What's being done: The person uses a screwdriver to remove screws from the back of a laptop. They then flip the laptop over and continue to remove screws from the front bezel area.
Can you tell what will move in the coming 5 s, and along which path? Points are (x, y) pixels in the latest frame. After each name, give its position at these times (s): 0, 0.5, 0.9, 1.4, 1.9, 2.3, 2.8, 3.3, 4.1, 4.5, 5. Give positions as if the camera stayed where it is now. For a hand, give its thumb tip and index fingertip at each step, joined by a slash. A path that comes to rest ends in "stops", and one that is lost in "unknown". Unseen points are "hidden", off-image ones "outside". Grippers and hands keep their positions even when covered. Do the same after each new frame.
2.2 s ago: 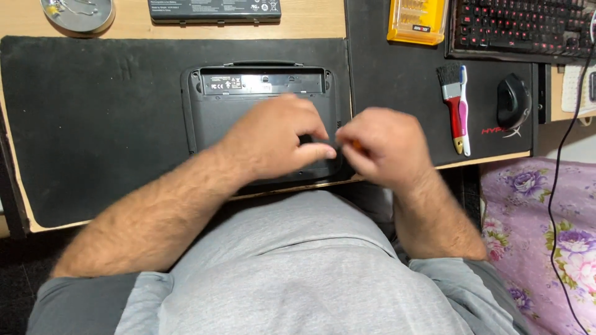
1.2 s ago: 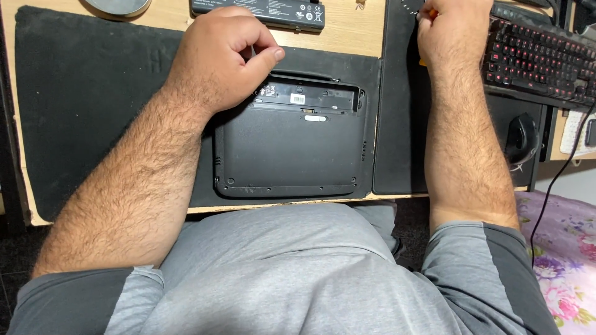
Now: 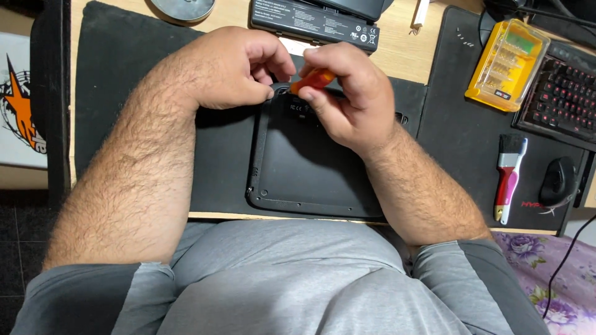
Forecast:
small gray and white laptop: (321, 154) (321, 154) (321, 154) (321, 154) (321, 154) (321, 154) (329, 157) (329, 164) (328, 167) (331, 169) (336, 180)
orange-handled screwdriver: (312, 81) (300, 82) (293, 87) (293, 88) (294, 93) (316, 95) (424, 96) (423, 117) (434, 119) (446, 121) (442, 172)
left hand: (265, 92)/(290, 77) (266, 89)/(286, 81) (293, 100)/(286, 88) (298, 102)/(283, 89) (292, 103)/(292, 96) (299, 112)/(292, 83) (285, 106)/(307, 89) (282, 111)/(304, 98) (290, 125)/(304, 109) (285, 113)/(315, 97) (331, 104)/(306, 103)
right hand: (301, 88)/(307, 56) (287, 85)/(290, 60) (284, 95)/(287, 69) (296, 97)/(283, 73) (304, 93)/(285, 78) (329, 97)/(314, 84) (408, 96)/(403, 90) (402, 126)/(406, 123) (425, 131)/(407, 110) (440, 141)/(430, 101) (422, 237)/(465, 131)

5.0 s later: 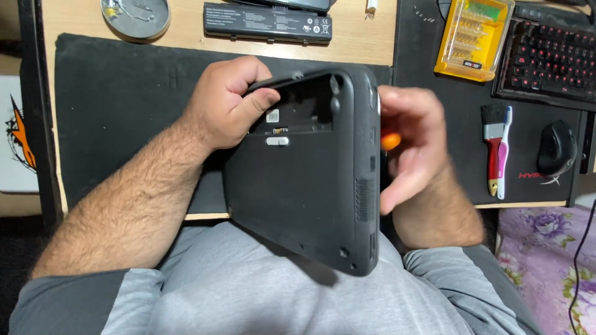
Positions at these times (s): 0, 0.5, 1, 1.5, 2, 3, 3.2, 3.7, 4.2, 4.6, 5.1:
small gray and white laptop: (303, 167) (307, 157) (299, 165) (296, 163) (295, 167) (296, 131) (295, 112) (298, 118) (295, 109) (291, 91) (289, 90)
orange-handled screwdriver: (388, 141) (405, 154) (395, 163) (391, 164) (387, 166) (371, 182) (368, 180) (394, 191) (405, 113) (397, 82) (375, 84)
left hand: (277, 92)/(260, 96) (288, 92)/(273, 99) (294, 110)/(284, 107) (253, 198)/(270, 127) (222, 220)/(241, 144) (191, 99)/(213, 108) (190, 47)/(190, 84) (160, 49)/(192, 41) (223, 52)/(222, 41) (205, 26)/(202, 8) (214, 69)/(188, 48)
right hand: (384, 211)/(397, 97) (398, 206)/(376, 124) (373, 208)/(365, 139) (365, 200)/(363, 149) (369, 198)/(371, 154) (350, 192)/(359, 157) (345, 188)/(357, 162) (385, 193)/(382, 178) (411, 122)/(428, 97) (402, 79)/(409, 59) (367, 82)/(377, 65)

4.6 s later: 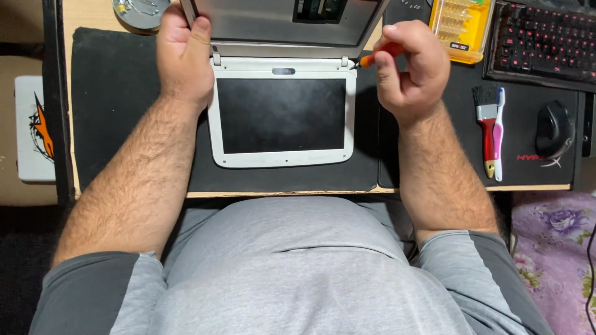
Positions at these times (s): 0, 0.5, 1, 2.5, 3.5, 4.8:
orange-handled screwdriver: (376, 57) (359, 62) (359, 63) (357, 61) (351, 68) (355, 64)
left hand: (204, 17)/(201, 1) (207, 45)/(183, 24) (321, 76)/(333, 65) (333, 75)/(358, 50) (340, 77)/(342, 72) (331, 76)/(351, 63)
right hand: (381, 53)/(386, 34) (352, 61)/(359, 44) (351, 64)/(356, 47) (361, 64)/(357, 52) (350, 74)/(348, 53) (368, 66)/(353, 48)

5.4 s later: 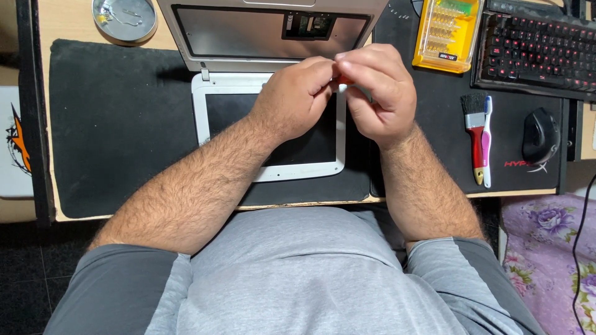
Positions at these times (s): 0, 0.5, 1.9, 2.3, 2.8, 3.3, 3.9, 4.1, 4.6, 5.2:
left hand: (327, 86)/(341, 78) (327, 88)/(337, 77) (311, 80)/(327, 68) (316, 84)/(328, 71) (319, 87)/(327, 74) stops
right hand: (348, 84)/(340, 66) (349, 81)/(341, 63) (350, 75)/(349, 59) (351, 72)/(351, 58) (352, 76)/(348, 54) (354, 73)/(344, 57) (349, 74)/(347, 52) (360, 80)/(347, 51) (352, 78)/(344, 54) (355, 78)/(342, 54)

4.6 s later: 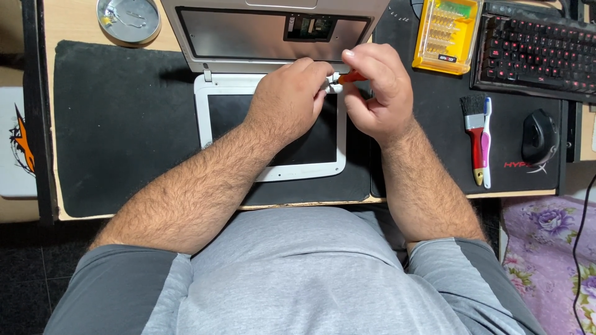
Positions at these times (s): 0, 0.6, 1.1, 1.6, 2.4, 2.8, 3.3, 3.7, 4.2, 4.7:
orange-handled screwdriver: (350, 78) (350, 77) (349, 80) (355, 79) (360, 80) (363, 85) (355, 102) (413, 93) (471, 84) (469, 86)
left hand: (320, 91)/(326, 78) (321, 92)/(327, 76) (320, 93)/(326, 79) (319, 91)/(325, 81) (324, 91)/(321, 87) (327, 90)/(320, 91) (341, 98)/(336, 101) (341, 97)/(335, 101) (297, 95)/(293, 99) (228, 91)/(221, 91)
right hand: (353, 79)/(345, 56) (357, 79)/(343, 56) (350, 81)/(342, 56) (347, 75)/(347, 51) (359, 80)/(356, 60) (364, 82)/(361, 68) (338, 98)/(338, 97) (336, 98)/(334, 98) (460, 77)/(457, 78) (458, 83)/(462, 86)

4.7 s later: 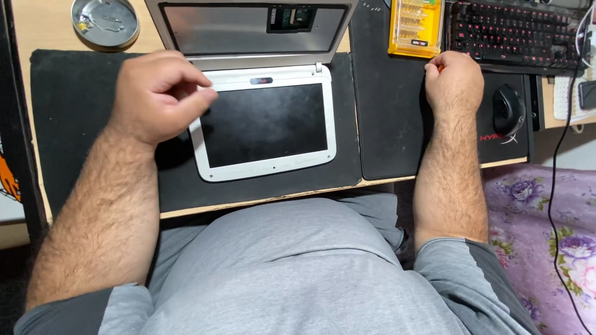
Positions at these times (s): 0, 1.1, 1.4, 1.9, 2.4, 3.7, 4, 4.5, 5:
orange-handled screwdriver: (438, 68) (346, 157) (345, 158) (343, 159) (340, 157) (344, 161) stops
left hand: (214, 88)/(207, 88) (220, 89)/(216, 91) (220, 89)/(217, 92) (220, 90)/(217, 93) (277, 127)/(276, 121) (342, 164)/(335, 158) (347, 164)/(338, 161) (340, 162)/(334, 155) (344, 166)/(337, 163)
right hand: (428, 66)/(432, 68) (352, 161)/(355, 151) (349, 162)/(354, 153) (347, 163)/(352, 156) (336, 160)/(339, 153) (342, 174)/(341, 160) (353, 164)/(341, 159) (340, 170)/(342, 164) (350, 167)/(342, 165)

